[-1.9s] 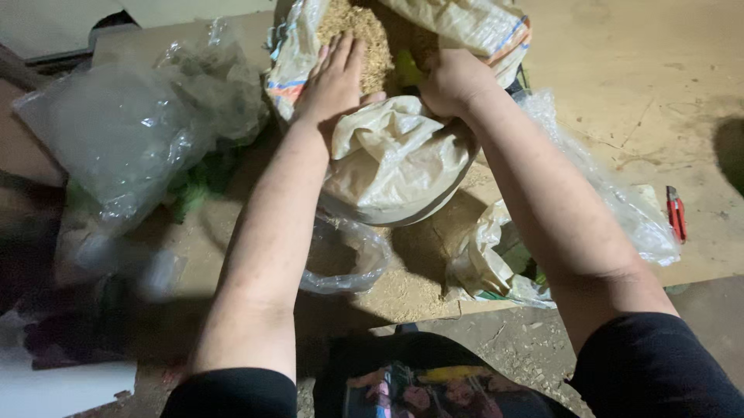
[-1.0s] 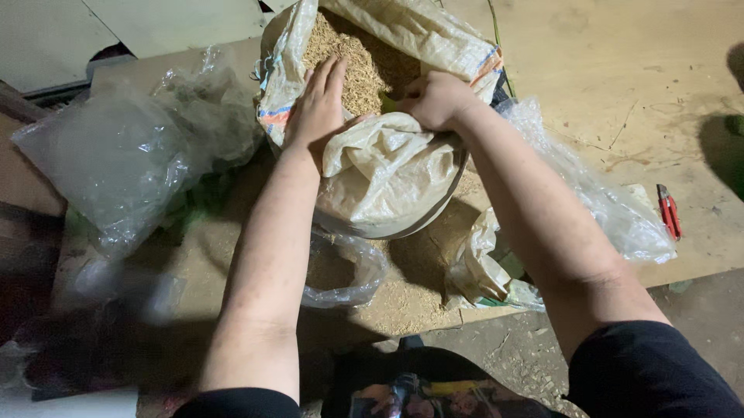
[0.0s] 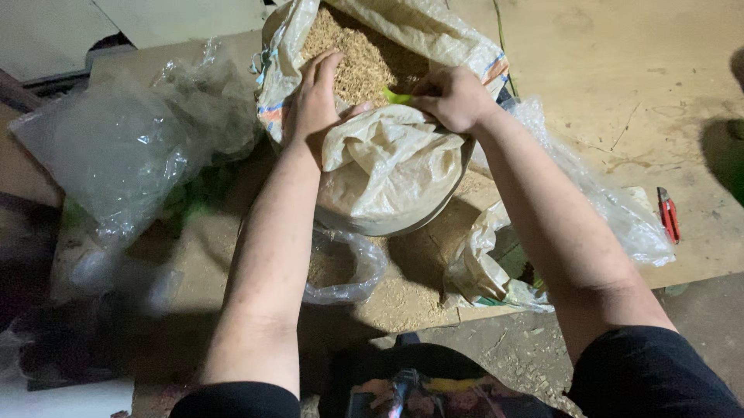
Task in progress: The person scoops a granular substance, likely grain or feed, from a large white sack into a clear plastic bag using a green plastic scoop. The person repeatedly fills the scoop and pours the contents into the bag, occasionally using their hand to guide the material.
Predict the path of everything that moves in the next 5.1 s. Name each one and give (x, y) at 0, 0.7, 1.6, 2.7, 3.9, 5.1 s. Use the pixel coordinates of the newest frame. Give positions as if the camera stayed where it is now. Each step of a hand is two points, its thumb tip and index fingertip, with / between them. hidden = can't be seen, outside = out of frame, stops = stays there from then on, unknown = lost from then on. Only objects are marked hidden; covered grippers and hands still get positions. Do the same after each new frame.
green plastic scoop: (394, 96) (387, 77) (386, 47) (292, 175) (345, 122) (389, 82)
left hand: (372, 106)/(337, 51) (369, 95)/(327, 31) (314, 45)/(310, 44) (195, 180)/(207, 186) (218, 176)/(222, 177) (366, 100)/(339, 54)
right hand: (412, 102)/(418, 99) (415, 83)/(419, 78) (419, 54)/(420, 47) (343, 185)/(332, 174) (393, 177)/(396, 167) (404, 86)/(423, 89)

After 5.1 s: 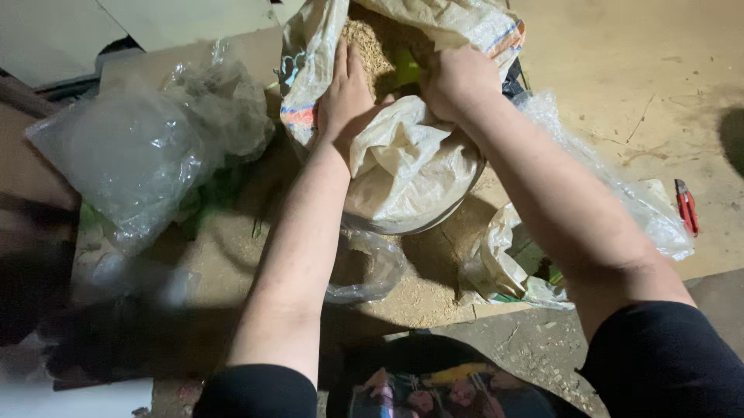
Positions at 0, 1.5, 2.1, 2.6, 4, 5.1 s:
green plastic scoop: (405, 67) (410, 58) (406, 37) (395, 35) (313, 219) (407, 47)
left hand: (378, 88)/(351, 39) (392, 11)/(378, 15) outside/(338, 4) outside/(305, 13) (187, 224)/(218, 236) (310, 63)/(313, 58)
right hand: (421, 72)/(440, 75) (438, 61)/(449, 72) (438, 37)/(448, 54) (427, 37)/(439, 55) (332, 246)/(341, 244) (446, 79)/(455, 75)

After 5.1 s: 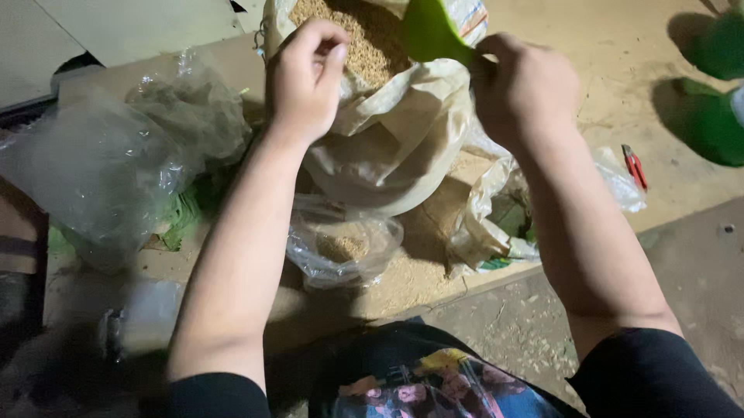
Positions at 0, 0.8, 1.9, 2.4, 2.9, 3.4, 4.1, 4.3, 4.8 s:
green plastic scoop: (435, 33) (406, 24) (415, 65) (413, 60) (414, 48) (405, 30) (379, 31) (350, 74) (313, 191)
left hand: (342, 51)/(344, 47) (383, 88)/(360, 31) (354, 37)/(350, 26) (349, 31)/(353, 20) (354, 34)/(348, 14) (344, 1)/(334, 9) (302, 27)/(286, 32) (269, 80)/(263, 77) (227, 186)/(229, 189)
right hand: (473, 59)/(479, 57) (431, 38)/(431, 39) (423, 61)/(417, 63) (423, 61)/(420, 60) (426, 56)/(425, 44) (430, 33)/(427, 26) (411, 33)/(408, 26) (379, 79)/(372, 67) (350, 194)/(347, 182)

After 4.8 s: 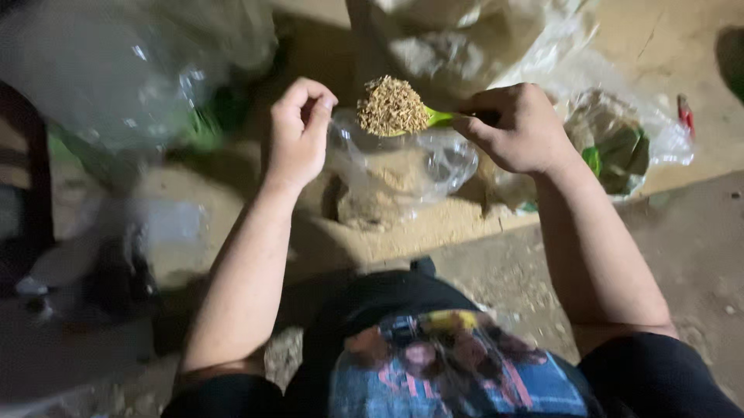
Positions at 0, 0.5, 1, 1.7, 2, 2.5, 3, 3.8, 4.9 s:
green plastic scoop: (421, 116) (410, 133) outside outside outside outside outside outside outside
left hand: (329, 98)/(330, 102) (307, 116)/(308, 120) (385, 32)/(377, 37) outside outside outside unknown
right hand: (468, 122)/(463, 109) (450, 156)/(450, 146) (677, 43)/(680, 31) outside outside outside outside outside outside

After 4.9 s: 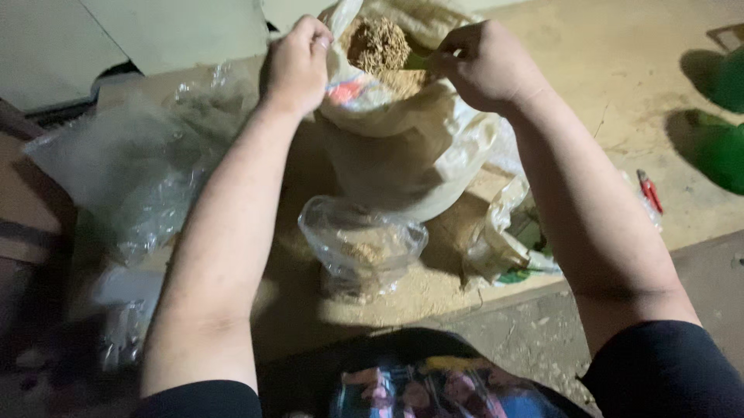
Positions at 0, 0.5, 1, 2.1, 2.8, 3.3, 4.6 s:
green plastic scoop: (409, 58) (352, 168) (351, 193) (473, 34) (423, 30) (417, 50) (434, 39)
left hand: (323, 36)/(325, 34) (254, 132)/(261, 140) (256, 181)/(262, 188) (386, 49)/(375, 36) (406, 91)/(371, 43) (410, 87)/(371, 44) outside
right hand: (431, 59)/(440, 56) (379, 167)/(382, 165) (373, 213)/(381, 205) (519, 65)/(527, 62) (449, 52)/(452, 56) (438, 62)/(445, 67) (448, 40)/(451, 35)

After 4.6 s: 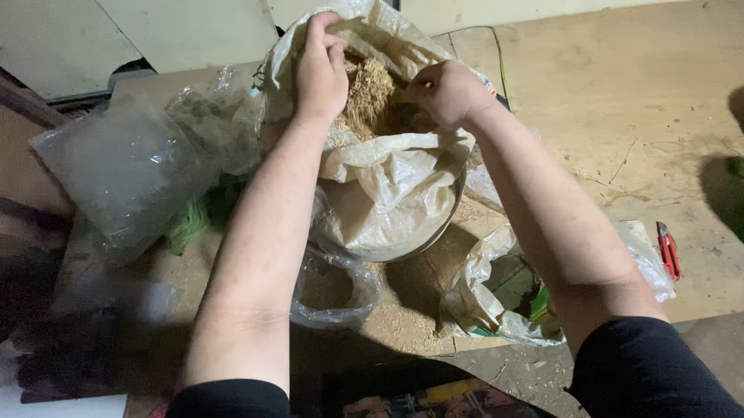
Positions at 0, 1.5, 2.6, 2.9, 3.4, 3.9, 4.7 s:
green plastic scoop: (395, 93) (321, 163) (317, 296) (355, 282) (366, 276) (344, 317) (332, 301)
clear plastic bag with grain: (335, 290) (335, 290) (335, 290) (335, 290) (320, 302) (308, 316) (308, 318)
left hand: (337, 44)/(337, 20) (203, 148)/(205, 153) (225, 329)/(226, 330) (252, 288)/(251, 288) (226, 298)/(225, 301) (208, 313)/(210, 304) (215, 316)/(220, 317)
right hand: (407, 95)/(414, 87) (321, 177)/(326, 167) (324, 329)/(333, 323) (350, 324)/(366, 318) (355, 315)/(369, 310) (331, 341)/(331, 333) (326, 351)/(343, 344)

